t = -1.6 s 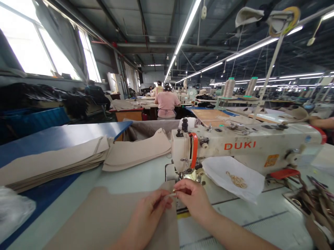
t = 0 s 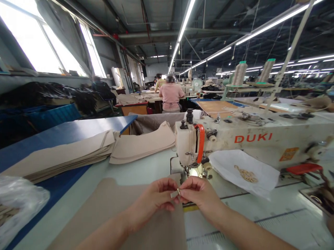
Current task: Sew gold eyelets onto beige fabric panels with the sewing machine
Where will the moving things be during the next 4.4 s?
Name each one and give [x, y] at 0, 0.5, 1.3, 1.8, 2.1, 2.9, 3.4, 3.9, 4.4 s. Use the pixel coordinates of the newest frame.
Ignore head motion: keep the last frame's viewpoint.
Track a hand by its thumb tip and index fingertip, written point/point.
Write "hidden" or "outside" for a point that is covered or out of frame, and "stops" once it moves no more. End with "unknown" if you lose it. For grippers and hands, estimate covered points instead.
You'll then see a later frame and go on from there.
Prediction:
beige fabric panel: [121, 217] [121, 217] [121, 217] [121, 217] [121, 218] [123, 233] [123, 234] [127, 228] [128, 224]
small beige fabric tab: [174, 194] [176, 197] [179, 191] [178, 191] [182, 188] [182, 188] hidden hidden hidden
left hand: [182, 194]/[179, 193] [173, 198]/[172, 197] [177, 192]/[173, 191] [173, 193]/[175, 195] [169, 192]/[174, 181] [180, 193]/[181, 200] [179, 192]/[182, 200] [180, 192]/[182, 200] [183, 192]/[185, 199]
right hand: [177, 192]/[182, 191] [179, 201]/[177, 199] [181, 193]/[182, 196] [182, 194]/[180, 195] [186, 191]/[186, 191] [181, 193]/[184, 194] [196, 203]/[194, 208] [186, 212]/[185, 211] [187, 215]/[186, 215]

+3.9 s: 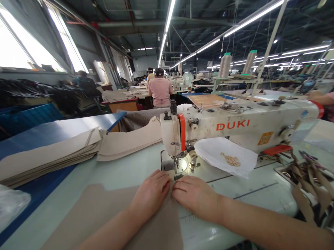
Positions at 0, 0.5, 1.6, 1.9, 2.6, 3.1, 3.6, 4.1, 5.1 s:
beige fabric panel: [116, 219] [117, 215] [114, 216] [119, 213] [135, 192] [133, 196] [130, 200] [132, 196] [127, 199]
left hand: [169, 181]/[171, 188] [171, 181]/[173, 188] [172, 183]/[175, 187] [174, 180]/[177, 183] [177, 166]/[180, 168] [176, 167]/[180, 169] [173, 173]/[179, 168] [173, 172]/[178, 167] [173, 171]/[177, 169]
right hand: [175, 199]/[174, 198] [176, 201]/[175, 201] [176, 197]/[175, 196] [177, 193]/[177, 192] [182, 178]/[180, 178] [182, 178]/[179, 178] [183, 182]/[180, 181] stops

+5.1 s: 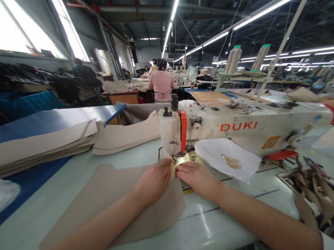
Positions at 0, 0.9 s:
right hand: [179, 182]/[177, 181] [172, 194]/[177, 198]

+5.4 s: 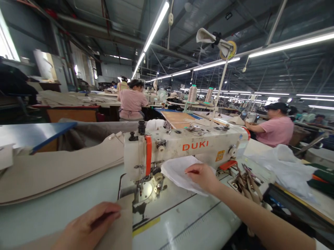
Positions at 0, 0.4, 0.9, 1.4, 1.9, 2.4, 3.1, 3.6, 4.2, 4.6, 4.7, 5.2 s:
small gold eyelet ring: hidden [134, 211] [126, 212] [125, 214] [128, 213] [126, 213] [128, 210] [125, 219] [122, 224] [118, 226] [117, 227] [125, 222]
small beige fabric tab: hidden [126, 217] [120, 216] [120, 217] [122, 218] [121, 219] [126, 217] [122, 224] [118, 230] [123, 224] [122, 226] [128, 221]
right hand: [187, 175]/[183, 176] [136, 214]/[135, 213] [122, 217]/[124, 216] [129, 218]/[124, 220] [130, 217]/[126, 219] [124, 213]/[127, 214] [133, 213]/[127, 212] [125, 219]/[128, 217] [122, 225]/[125, 223] [128, 229]/[126, 233] [129, 225]/[127, 231] [129, 222]/[132, 224]

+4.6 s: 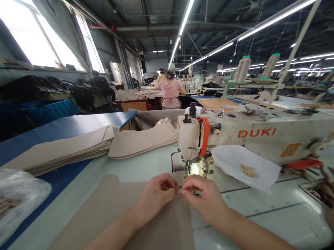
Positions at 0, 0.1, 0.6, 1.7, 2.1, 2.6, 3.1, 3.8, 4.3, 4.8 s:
beige fabric panel: [125, 214] [125, 214] [125, 214] [125, 217] [128, 221] [128, 224] [132, 220] [131, 218] [133, 207] [133, 208]
small gold eyelet ring: [176, 188] [176, 189] [181, 187] [184, 187] [182, 185] hidden hidden hidden hidden hidden
small beige fabric tab: [180, 188] [179, 189] [183, 187] [189, 188] [186, 184] [187, 181] hidden hidden hidden hidden
left hand: [176, 193]/[173, 192] [177, 193]/[173, 193] [183, 188]/[177, 187] [177, 197]/[182, 185] [181, 196]/[184, 186] [183, 185]/[187, 193] [185, 185]/[188, 192] [185, 184]/[187, 192] [186, 184]/[187, 191] [188, 183]/[189, 191]
right hand: [184, 193]/[183, 195] [184, 190]/[184, 194] [184, 188]/[186, 191] [191, 189]/[193, 191] [183, 186]/[190, 188] [187, 184]/[189, 187] [196, 189]/[194, 192] [199, 208]/[195, 205] [190, 211]/[189, 210] [189, 211]/[189, 211]

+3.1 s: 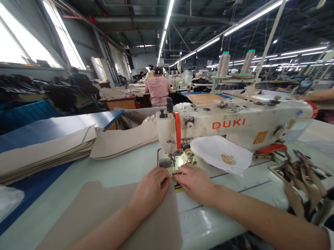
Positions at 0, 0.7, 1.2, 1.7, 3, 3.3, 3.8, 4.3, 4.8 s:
beige fabric panel: [113, 217] [113, 213] [116, 202] [117, 203] [110, 212] [121, 199] [129, 186] [129, 187] [124, 193]
left hand: [167, 178]/[170, 184] [168, 178]/[170, 185] [168, 177]/[170, 184] [170, 176]/[171, 183] [169, 180]/[172, 184] [173, 171]/[175, 174] [172, 164]/[175, 167] [172, 164]/[175, 166] [169, 170]/[173, 166]
right hand: [178, 181]/[177, 184] [180, 198]/[177, 195] [172, 201]/[172, 200] [171, 202]/[172, 201] [172, 192]/[171, 190] [177, 182]/[176, 181] [177, 175]/[176, 175] [177, 174]/[175, 174] [177, 181]/[174, 180]

